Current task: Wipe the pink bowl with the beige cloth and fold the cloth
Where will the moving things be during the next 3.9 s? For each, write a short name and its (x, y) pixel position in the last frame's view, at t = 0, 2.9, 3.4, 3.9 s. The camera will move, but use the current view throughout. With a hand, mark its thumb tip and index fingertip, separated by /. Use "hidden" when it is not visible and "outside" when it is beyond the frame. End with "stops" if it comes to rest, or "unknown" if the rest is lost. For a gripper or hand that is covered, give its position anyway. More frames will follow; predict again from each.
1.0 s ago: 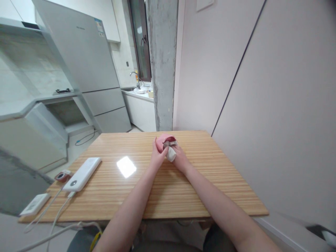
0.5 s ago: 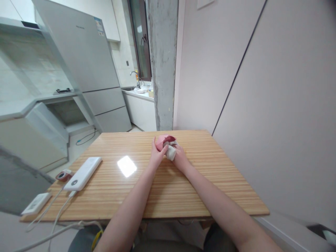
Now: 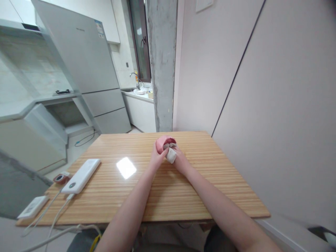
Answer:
beige cloth: (171, 153) (165, 157) (165, 156) (170, 153)
left hand: (167, 147)/(159, 140) (162, 144)/(158, 141) stops

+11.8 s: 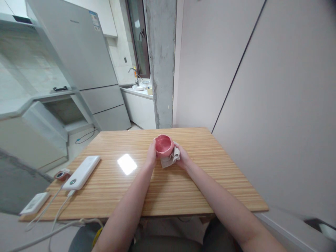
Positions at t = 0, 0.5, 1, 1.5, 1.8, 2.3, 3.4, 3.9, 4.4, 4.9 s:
pink bowl: (164, 146) (162, 144) (166, 145) (194, 132) (206, 136) stops
beige cloth: (171, 158) (170, 159) (169, 166) (169, 166) (167, 162) (166, 162) (162, 150) (163, 149) (161, 150) (162, 152)
right hand: (173, 142)/(170, 143) (172, 144)/(169, 145) (165, 156)/(170, 139) (188, 139)/(196, 135) (199, 140)/(208, 137) (197, 137)/(208, 132) (179, 150)/(178, 142) (183, 152)/(183, 149) (174, 155)/(171, 153) (172, 148)/(172, 154)

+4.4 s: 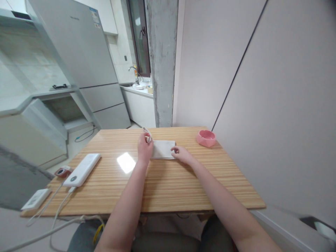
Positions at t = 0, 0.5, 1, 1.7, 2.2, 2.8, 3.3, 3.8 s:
beige cloth: (161, 148) (162, 150) (169, 152) (170, 156) (192, 159) (221, 162) stops
left hand: (151, 141)/(150, 136) (171, 154)/(173, 149) (157, 147)/(158, 141) (161, 147)/(162, 144) (173, 156)/(172, 149) (165, 153)/(169, 151) (168, 155)/(170, 154) (168, 153)/(169, 155)
right hand: (173, 154)/(171, 151) (172, 147)/(172, 153) (176, 154)/(176, 155) (178, 154)/(178, 153) unknown

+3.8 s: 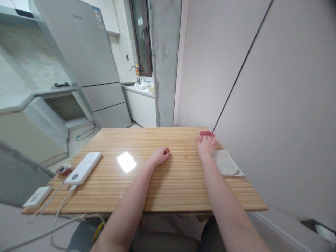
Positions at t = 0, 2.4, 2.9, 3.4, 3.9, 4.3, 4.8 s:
pink bowl: (207, 137) (118, 145) stops
beige cloth: (225, 163) (144, 164) (110, 170) stops
left hand: (169, 154)/(170, 155) (134, 159)/(135, 146) (157, 150)/(157, 145) (171, 150)/(175, 147) (171, 151)/(175, 147) (172, 151)/(175, 147) (132, 138)/(127, 134)

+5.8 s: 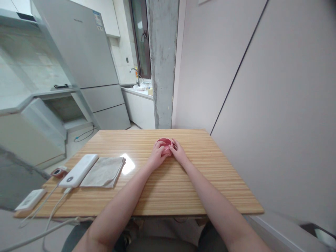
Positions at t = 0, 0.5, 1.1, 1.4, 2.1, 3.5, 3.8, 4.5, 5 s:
pink bowl: (165, 146) (165, 146) (165, 146) (165, 146) (162, 152) (160, 143) (164, 141) stops
beige cloth: (104, 172) (104, 172) (130, 168) (161, 161) (165, 145) (164, 152) (169, 149) (165, 150) (167, 149)
left hand: (168, 154)/(167, 152) (125, 145)/(126, 139) (126, 162)/(121, 151) (159, 150)/(162, 137) (160, 146)/(161, 146) (161, 145)/(157, 137) (165, 144)/(157, 136) (161, 144)/(156, 134) (165, 144)/(159, 137)
right hand: (169, 146)/(170, 139) (170, 146)/(170, 140) (170, 144)/(172, 138) (164, 152)/(163, 144) (162, 156)/(162, 152) (162, 155)/(158, 153) (165, 153)/(160, 147) (162, 156)/(158, 149) (162, 154)/(161, 145)

